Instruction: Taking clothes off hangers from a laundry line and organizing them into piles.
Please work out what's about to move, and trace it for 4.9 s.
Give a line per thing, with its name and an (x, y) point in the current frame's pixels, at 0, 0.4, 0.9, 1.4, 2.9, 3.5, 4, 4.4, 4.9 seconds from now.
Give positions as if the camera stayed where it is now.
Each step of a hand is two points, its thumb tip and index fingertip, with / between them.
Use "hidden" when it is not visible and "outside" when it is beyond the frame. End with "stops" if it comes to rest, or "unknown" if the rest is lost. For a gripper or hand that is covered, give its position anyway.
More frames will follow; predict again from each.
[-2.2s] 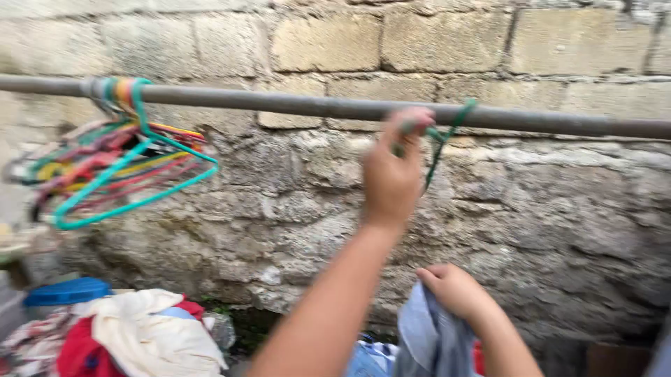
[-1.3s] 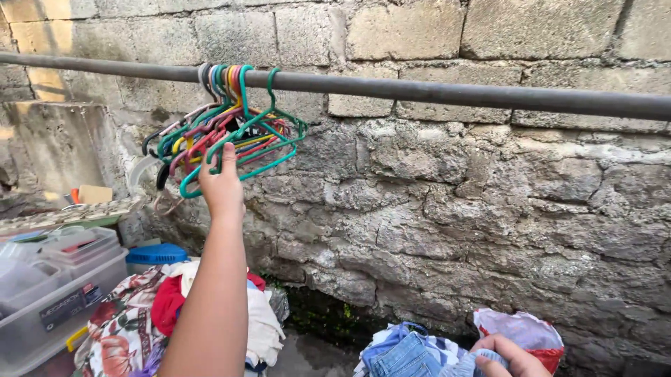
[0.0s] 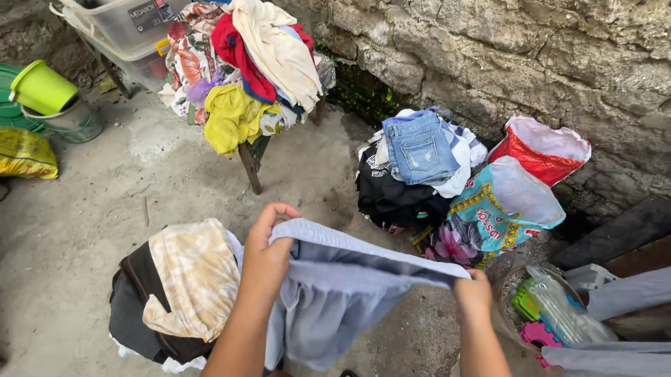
light blue jogger pants: (341, 288) (331, 298) (325, 272) (337, 289) (345, 271) (324, 302) (339, 300) (352, 216) (358, 244)
left hand: (295, 232)/(297, 220) (224, 249)/(222, 236) (211, 250)/(200, 250) (272, 236)/(270, 226) (259, 230)/(259, 216) (226, 294)/(243, 271) (175, 217)/(200, 187) (323, 176)/(313, 155) (350, 252)/(339, 210)
right hand: (456, 268)/(457, 270) (437, 242)/(428, 235) (436, 267)/(427, 254) (408, 293)/(403, 281) (463, 229)/(462, 226) (493, 292)/(483, 295) (513, 325)/(481, 278) (405, 207)/(410, 199) (365, 227)/(365, 227)

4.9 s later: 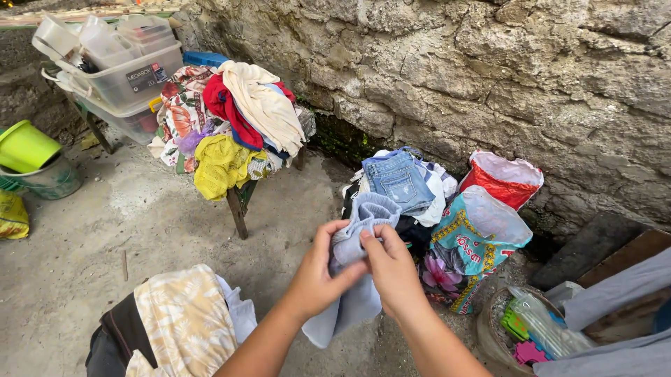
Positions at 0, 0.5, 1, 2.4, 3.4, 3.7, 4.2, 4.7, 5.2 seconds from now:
light blue jogger pants: (356, 257) (341, 318) (300, 320) outside outside stops
left hand: (353, 254)/(341, 220) (329, 282)/(333, 256) (236, 284)/(226, 266) outside outside outside outside (529, 299)/(537, 307) outside
right hand: (363, 237)/(362, 238) (389, 337)/(374, 301) (341, 281)/(344, 261) outside outside outside outside outside outside

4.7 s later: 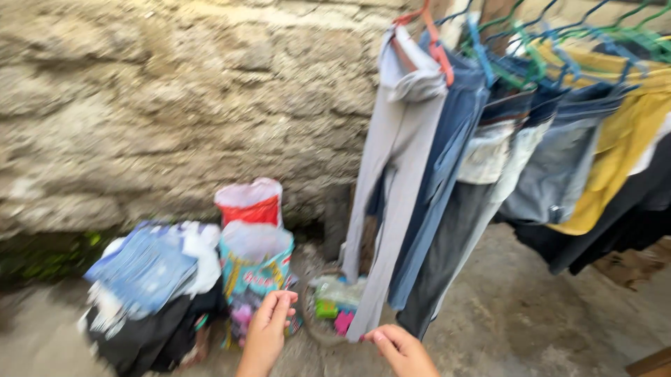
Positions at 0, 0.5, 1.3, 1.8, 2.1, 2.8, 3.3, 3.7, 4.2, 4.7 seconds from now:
gray leggings with red tag: (396, 157) (396, 157) (409, 162) (433, 151) (405, 185) (403, 190) (406, 198) (383, 224) (324, 261) (257, 341)
red plastic hanger: (430, 37) (430, 37) (450, 39) (467, 41) (525, 9) outside (397, 1) (440, 36) hidden hidden
left hand: (284, 299)/(295, 299) (392, 140)/(395, 141) (465, 55)/(462, 55) (499, 54)/(483, 51) (521, 19)/outside (421, 99)/(416, 86) (393, 93)/(396, 94) (349, 137)/(351, 136) (289, 233)/(297, 234) (218, 373)/(207, 353)
right hand: (376, 339)/(369, 341) (474, 137)/(483, 112) (451, 92)/(466, 64) (489, 107)/(508, 101) (474, 158)/(486, 141) (476, 140)/(477, 146) (488, 149)/(489, 156) (460, 179)/(457, 180) (374, 213)/(378, 211) (287, 255)/(284, 251)

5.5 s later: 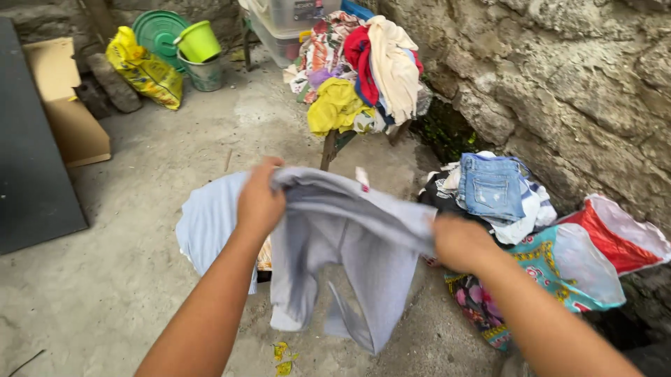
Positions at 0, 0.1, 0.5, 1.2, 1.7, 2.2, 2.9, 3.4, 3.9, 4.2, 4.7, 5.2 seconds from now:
gray leggings with red tag: (351, 241) (353, 265) (333, 240) (307, 272) (318, 310) (311, 303) (324, 271) (334, 257) (280, 285) (247, 292) (224, 283) (239, 235)
left hand: (267, 185)/(266, 163) (283, 225)/(295, 208) (241, 207)/(247, 191) (217, 229)/(211, 221) (215, 303)/(225, 309) (206, 305)/(192, 295) (341, 200)/(336, 200) (318, 214)/(315, 202) (273, 217)/(284, 211) (223, 231)/(235, 225) (198, 219)/(208, 214) (206, 182)/(213, 174)
right hand: (451, 236)/(435, 219) (455, 240)/(437, 237) (445, 185)/(432, 180) (407, 227)/(400, 221) (431, 267)/(420, 273) (430, 257)/(442, 251) (343, 192)/(345, 205) (370, 230)/(360, 202) (309, 308)/(308, 284) (307, 289)/(310, 275) (266, 291)/(285, 272) (308, 205)/(319, 178)

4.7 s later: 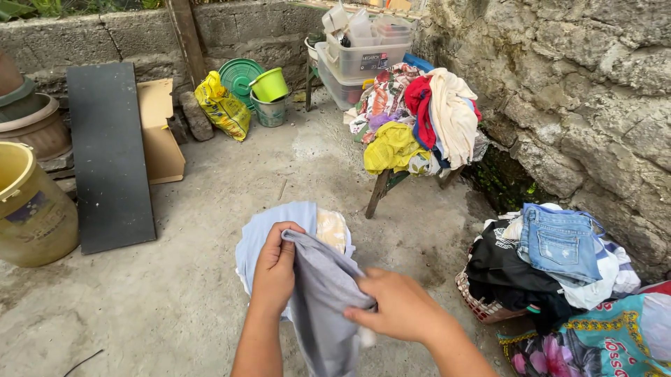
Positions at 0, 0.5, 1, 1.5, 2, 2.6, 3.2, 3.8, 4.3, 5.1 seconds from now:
gray leggings with red tag: (327, 298) (348, 255) (415, 185) (390, 76) (332, 122) (318, 217) (319, 144) (327, 212) (327, 212) hidden
left hand: (293, 237)/(301, 233) (308, 204)/(314, 198) (389, 167)/(390, 147) (347, 25)/(348, 19) (276, 129)/(291, 119) (291, 246)/(304, 251) (293, 166)/(286, 165) (292, 315)/(290, 317) (328, 266)/(328, 262) (536, 326)/(534, 317)
right hand: (349, 316)/(367, 300) (396, 237)/(409, 213) (455, 141)/(448, 136) (412, 39)/(416, 27) (356, 158)/(351, 140) (347, 254)/(343, 244) (343, 171)/(337, 159) (339, 291)/(336, 283) (370, 247)/(369, 250) outside

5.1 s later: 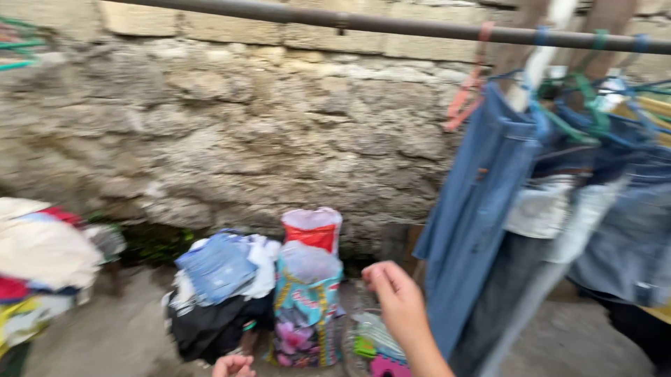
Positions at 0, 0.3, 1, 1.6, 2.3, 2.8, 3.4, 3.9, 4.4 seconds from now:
dark blue drawstring pants: (477, 209) (477, 209) (474, 215) (491, 223) (476, 253) (483, 266) (486, 272) (458, 269) (453, 298)
blue plastic hanger: (529, 89) (529, 89) (528, 91) (545, 93) (618, 63) (562, 87) (482, 79) (472, 76) (497, 98)
left hand: (255, 351)/(250, 347) (392, 276)/(391, 268) (532, 137)/(536, 118) (571, 143)/(566, 126) (602, 93)/(591, 64) (495, 165)/(484, 151) (461, 152)/(474, 158) (446, 160)/(453, 169) (400, 218)/(398, 212)
right hand: (375, 272)/(366, 278) (535, 166)/(550, 155) (516, 159)/(519, 132) (543, 150)/(551, 149) (529, 235)/(526, 224) (545, 241)/(560, 255) (567, 242)/(559, 257) (500, 272)/(499, 283) (523, 267)/(532, 255)

